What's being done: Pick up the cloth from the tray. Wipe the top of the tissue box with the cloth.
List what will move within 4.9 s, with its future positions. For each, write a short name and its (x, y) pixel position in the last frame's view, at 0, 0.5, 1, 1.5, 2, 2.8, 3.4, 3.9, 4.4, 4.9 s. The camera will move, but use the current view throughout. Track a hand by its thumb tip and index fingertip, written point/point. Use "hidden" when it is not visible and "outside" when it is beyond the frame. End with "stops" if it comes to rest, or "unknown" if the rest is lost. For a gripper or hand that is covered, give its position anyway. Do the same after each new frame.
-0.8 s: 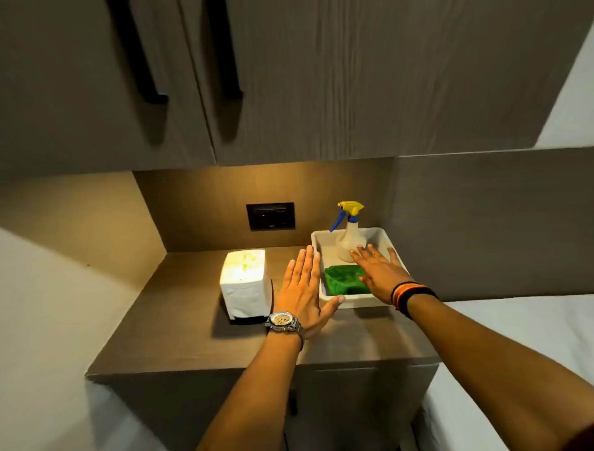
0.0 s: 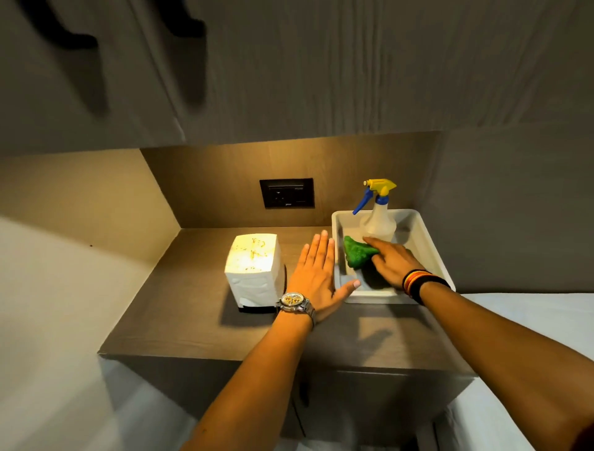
green cloth: (358, 253) (263, 253) (262, 275) (275, 268) (264, 253) (263, 252) (270, 256) (275, 272) (271, 272) (262, 270)
white tissue box: (255, 272) (255, 272) (255, 272) (266, 270) (262, 271) (273, 270) stops
left hand: (357, 278)/(330, 237) (240, 292)/(209, 264) (277, 312)/(238, 288) (285, 294)/(231, 263) (276, 296)/(229, 261) (276, 296)/(238, 265) (275, 297)/(240, 266) (274, 298)/(242, 265) (274, 295)/(242, 264) (271, 299)/(244, 267)
right hand: (376, 255)/(366, 238) (288, 235)/(287, 209) (274, 258)/(271, 239) (285, 252)/(278, 235) (264, 263)/(262, 239) (265, 253)/(264, 231) (272, 251)/(270, 229) (288, 263)/(282, 238) (284, 269)/(278, 244) (275, 273)/(269, 250)

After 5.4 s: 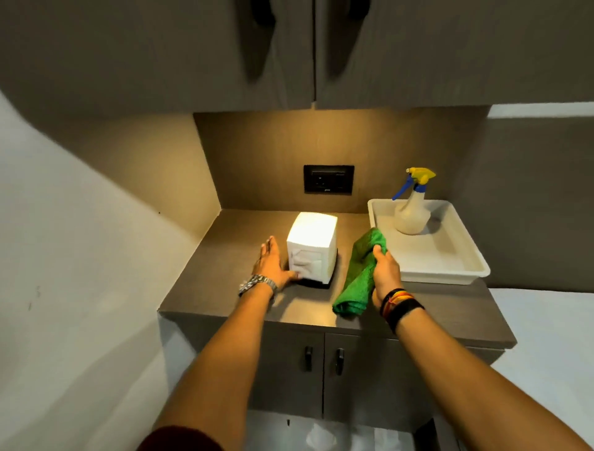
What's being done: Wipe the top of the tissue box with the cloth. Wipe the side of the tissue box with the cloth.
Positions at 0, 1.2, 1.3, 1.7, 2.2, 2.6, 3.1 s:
green cloth: (360, 272) (333, 265) (333, 258) (333, 268) (330, 276) (331, 264) (413, 240)
left hand: (302, 275)/(272, 236) (329, 229)/(328, 215) (329, 230)/(328, 215) (329, 229)/(328, 215) (329, 231)/(328, 215) (328, 228)/(327, 214) (337, 227)/(335, 207)
right hand: (373, 246)/(368, 245) (344, 241)/(337, 241) (344, 234)/(337, 233) (343, 243)/(336, 241) (341, 253)/(335, 249) (339, 242)/(335, 235) (425, 210)/(415, 210)

